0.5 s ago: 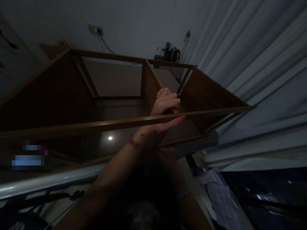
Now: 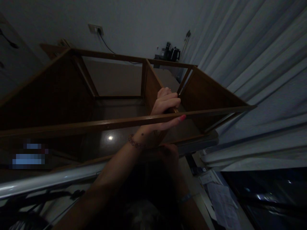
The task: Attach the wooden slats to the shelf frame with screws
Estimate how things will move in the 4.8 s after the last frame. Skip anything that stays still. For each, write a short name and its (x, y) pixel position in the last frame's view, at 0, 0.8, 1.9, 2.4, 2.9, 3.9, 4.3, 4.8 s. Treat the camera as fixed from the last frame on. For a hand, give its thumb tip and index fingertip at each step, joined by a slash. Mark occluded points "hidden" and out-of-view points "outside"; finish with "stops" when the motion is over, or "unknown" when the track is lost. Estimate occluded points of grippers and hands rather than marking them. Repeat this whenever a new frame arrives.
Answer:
left hand: (190, 117)/(174, 114) (193, 116)/(181, 116) (186, 117)/(175, 113) (188, 114)/(174, 113) (185, 114)/(175, 113) (187, 118)/(173, 113) stops
right hand: (158, 151)/(161, 147) (161, 153)/(161, 152) (159, 153)/(158, 157) (159, 152)/(156, 157) (156, 153)/(157, 153) (158, 150)/(155, 149) (161, 150)/(165, 148) (159, 153)/(161, 155)

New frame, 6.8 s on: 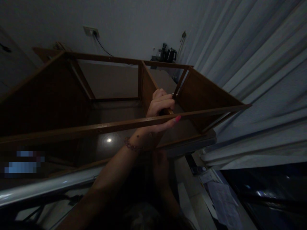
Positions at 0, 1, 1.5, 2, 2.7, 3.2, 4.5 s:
right hand: (155, 153)/(154, 154) (152, 157)/(150, 156) (156, 151)/(154, 148) (161, 153)/(163, 152) (159, 155)/(159, 155) (158, 155)/(157, 157) (157, 155)/(155, 156)

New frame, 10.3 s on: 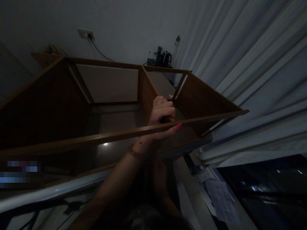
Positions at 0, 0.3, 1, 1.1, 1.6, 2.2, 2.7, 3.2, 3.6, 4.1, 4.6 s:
left hand: (184, 125)/(170, 121) (183, 125)/(171, 120) (183, 126)/(169, 121) (183, 125)/(169, 121) (184, 125)/(173, 119) (180, 126)/(168, 120) (182, 125)/(169, 121) (181, 132)/(171, 120) (177, 127)/(168, 119) (175, 115)/(167, 119) (173, 120)/(168, 119)
right hand: (155, 157)/(149, 162) (155, 157)/(149, 159) (150, 161)/(145, 164) (145, 164)/(138, 168) (168, 164)/(162, 166) (167, 169)/(161, 173) (162, 172)/(157, 175) (176, 169)/(168, 173) (196, 153)/(187, 154) (180, 129)/(177, 133) (178, 130)/(176, 131)

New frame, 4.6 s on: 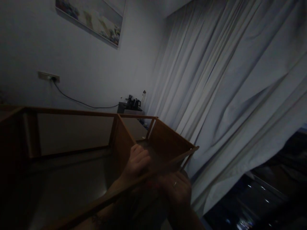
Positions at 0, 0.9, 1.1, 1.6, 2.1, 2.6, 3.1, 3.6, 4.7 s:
right hand: (158, 182)/(156, 183) (160, 175)/(159, 176) (159, 176)/(158, 177) (158, 180)/(158, 175) (153, 184)/(145, 192) (153, 181)/(156, 184) (155, 177)/(144, 188) (147, 191)/(147, 190) (155, 187)/(150, 192)

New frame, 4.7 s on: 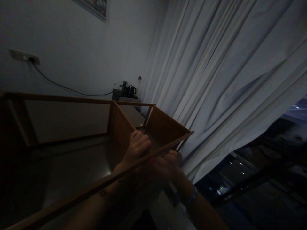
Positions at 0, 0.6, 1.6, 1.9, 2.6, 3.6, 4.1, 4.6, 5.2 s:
small metal hex key: hidden (160, 155) (156, 163) (156, 162) (154, 160) (158, 161) (158, 161) (156, 161) (155, 161)
right hand: (155, 165)/(151, 170) (162, 152)/(159, 144) (155, 163)/(156, 163) (151, 166)/(152, 167) (145, 177)/(151, 167) (159, 161)/(163, 146) (158, 159)/(162, 157) (154, 159)/(148, 172) (141, 174)/(142, 171)

